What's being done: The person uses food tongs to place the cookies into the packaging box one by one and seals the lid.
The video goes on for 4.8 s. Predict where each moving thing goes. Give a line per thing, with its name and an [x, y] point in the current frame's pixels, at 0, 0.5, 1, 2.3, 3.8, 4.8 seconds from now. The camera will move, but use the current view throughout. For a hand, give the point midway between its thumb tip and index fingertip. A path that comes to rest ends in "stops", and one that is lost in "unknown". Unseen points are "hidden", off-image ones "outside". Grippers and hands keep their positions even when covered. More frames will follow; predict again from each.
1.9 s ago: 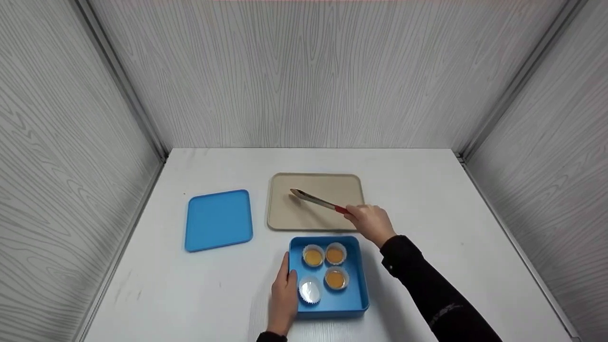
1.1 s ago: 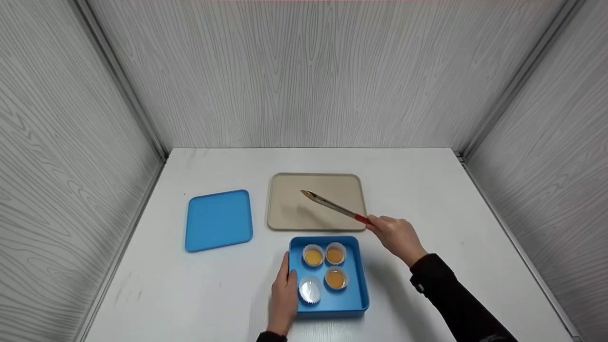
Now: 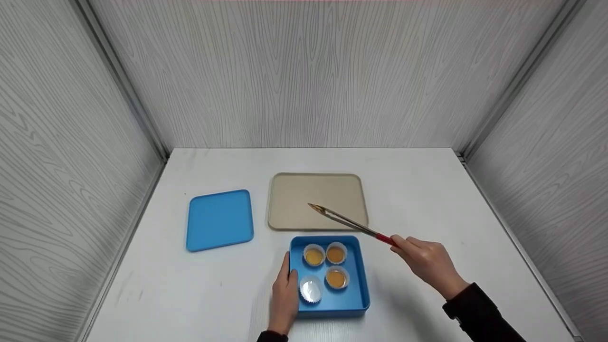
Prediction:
metal tongs with red handles: [371, 233] [383, 250] [380, 273] [372, 296] [380, 285] [387, 269]
round golden cookie: [316, 207] [323, 223] [317, 252] [311, 284] stops
right hand: [386, 240] [400, 258] [401, 281] [390, 301] [399, 291] [408, 277]

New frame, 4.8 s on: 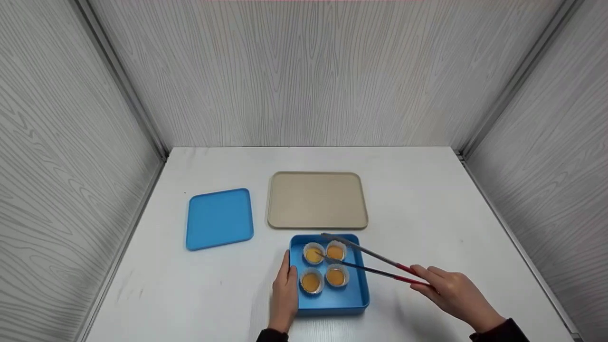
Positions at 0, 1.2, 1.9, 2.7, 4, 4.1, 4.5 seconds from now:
metal tongs with red handles: [387, 267] [411, 225] [419, 223] [415, 222] [409, 223] stops
right hand: [407, 275] [420, 240] [421, 237] [419, 236] [408, 242] stops

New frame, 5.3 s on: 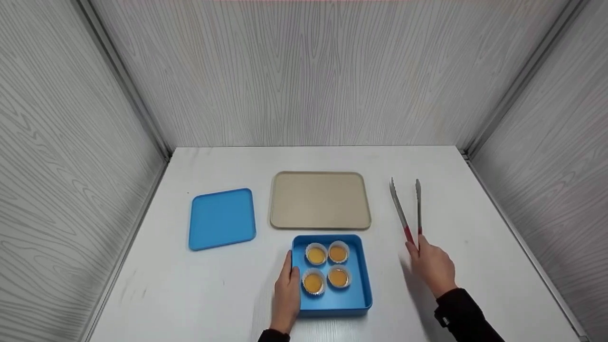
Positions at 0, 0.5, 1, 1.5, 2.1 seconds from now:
right hand: [408, 241] [371, 247] [358, 252] stops

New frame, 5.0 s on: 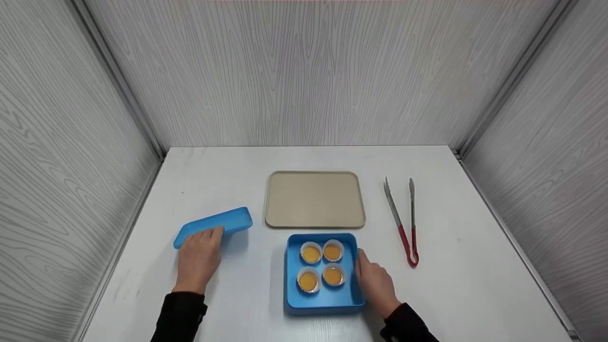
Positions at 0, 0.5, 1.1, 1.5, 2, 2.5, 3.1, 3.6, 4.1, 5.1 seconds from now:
blue square box lid: [213, 227] [215, 224] [241, 219] [264, 221] [296, 230] [308, 237] [321, 234] [322, 242] [322, 252] [323, 261]
left hand: [213, 232] [218, 217] [242, 209] [264, 211] [296, 218] [304, 219] [281, 211] [284, 227] [288, 235] [289, 246]
right hand: [352, 251] [352, 251] [352, 248] [349, 236] [331, 230] [340, 233] [349, 230] [348, 229] [351, 238] [351, 246]

